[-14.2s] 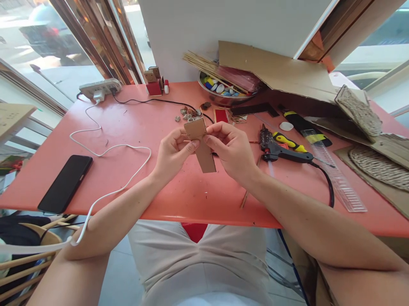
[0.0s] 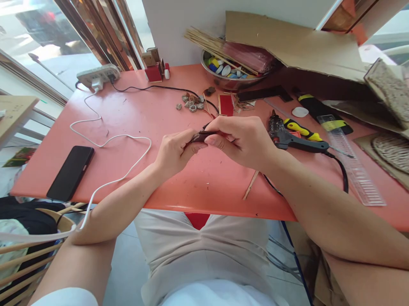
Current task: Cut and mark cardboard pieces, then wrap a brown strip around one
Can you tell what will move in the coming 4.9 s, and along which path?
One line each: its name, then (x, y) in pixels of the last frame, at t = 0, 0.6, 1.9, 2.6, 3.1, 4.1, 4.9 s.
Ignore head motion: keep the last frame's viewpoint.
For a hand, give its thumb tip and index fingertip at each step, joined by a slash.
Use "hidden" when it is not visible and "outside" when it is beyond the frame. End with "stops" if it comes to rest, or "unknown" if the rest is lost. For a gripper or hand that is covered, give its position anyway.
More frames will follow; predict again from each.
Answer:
brown cardboard strip: (204, 135) (203, 136) (193, 139) (194, 137) (195, 138) (198, 130) (199, 127)
left hand: (212, 138)/(196, 152) (211, 142)/(194, 151) (197, 142)/(201, 132) (195, 156)/(203, 127) (198, 156)/(205, 126) (195, 139)/(206, 118) (191, 131)/(198, 125)
right hand: (198, 137)/(203, 146) (194, 139)/(209, 147) (194, 146)/(200, 143) (191, 151)/(197, 139) (194, 144)/(199, 140) (193, 142)/(196, 128) (199, 143)/(189, 121)

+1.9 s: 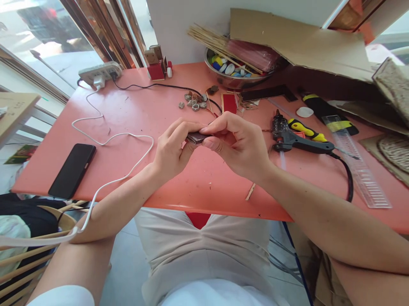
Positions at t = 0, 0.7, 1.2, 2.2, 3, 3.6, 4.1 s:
brown cardboard strip: (197, 138) (198, 136) (199, 137) (202, 129) stops
left hand: (201, 141)/(204, 131) (199, 155)/(207, 125) (202, 155)/(209, 125) (199, 138)/(210, 117) (195, 129)/(201, 123) (203, 128)/(201, 127) (206, 131)/(198, 127)
right hand: (199, 145)/(204, 143) (196, 150)/(201, 138) (199, 143)/(203, 139) (198, 141)/(199, 127) (204, 142)/(193, 119) (193, 140)/(186, 113) (196, 131)/(189, 114)

